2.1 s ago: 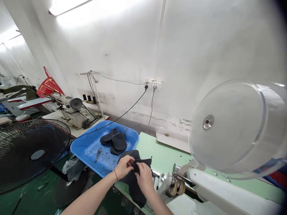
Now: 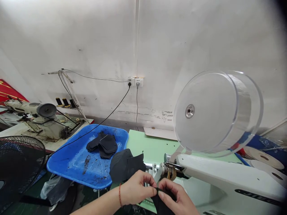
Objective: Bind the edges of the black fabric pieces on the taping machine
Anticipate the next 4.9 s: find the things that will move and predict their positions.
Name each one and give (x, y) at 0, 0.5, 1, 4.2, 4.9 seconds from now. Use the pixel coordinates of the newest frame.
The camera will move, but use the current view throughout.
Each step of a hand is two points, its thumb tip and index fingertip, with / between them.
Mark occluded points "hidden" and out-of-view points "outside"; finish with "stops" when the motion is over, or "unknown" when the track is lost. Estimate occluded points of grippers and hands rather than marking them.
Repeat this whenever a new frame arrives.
black fabric piece: (161, 203) (163, 205) (165, 205) (167, 179) (161, 173)
left hand: (155, 192)/(156, 191) (158, 196)/(159, 194) (163, 196)/(161, 195) (148, 181)/(151, 176) (146, 163)/(150, 159)

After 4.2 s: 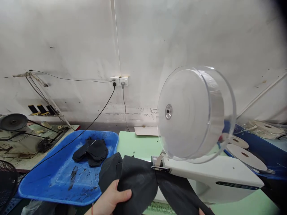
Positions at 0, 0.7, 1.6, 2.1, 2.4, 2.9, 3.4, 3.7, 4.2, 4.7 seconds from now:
black fabric piece: (155, 182) (150, 175) (143, 157) (141, 150) stops
black fabric piece: (111, 171) (111, 171) (111, 171) (117, 173) (117, 175) (116, 182) (116, 182) (116, 184) (106, 193) (99, 212)
left hand: (133, 193)/(137, 184) (131, 170)/(137, 164) (124, 169)/(123, 161) (122, 169)/(119, 169) (118, 174)/(120, 172) (116, 179)/(120, 173) (117, 178)/(119, 174) (117, 181)/(118, 174) (110, 191)/(110, 184) (109, 197)/(112, 193)

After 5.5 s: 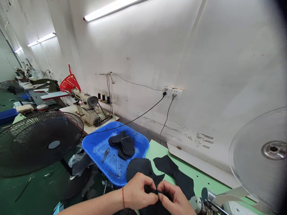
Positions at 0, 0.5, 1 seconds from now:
black fabric piece: (154, 202) (154, 207) (155, 208)
left hand: (154, 197)/(155, 197) (154, 203)/(156, 203) (154, 200)/(157, 199)
right hand: (158, 193)/(161, 197) (158, 197)/(161, 201) (159, 198)/(161, 204)

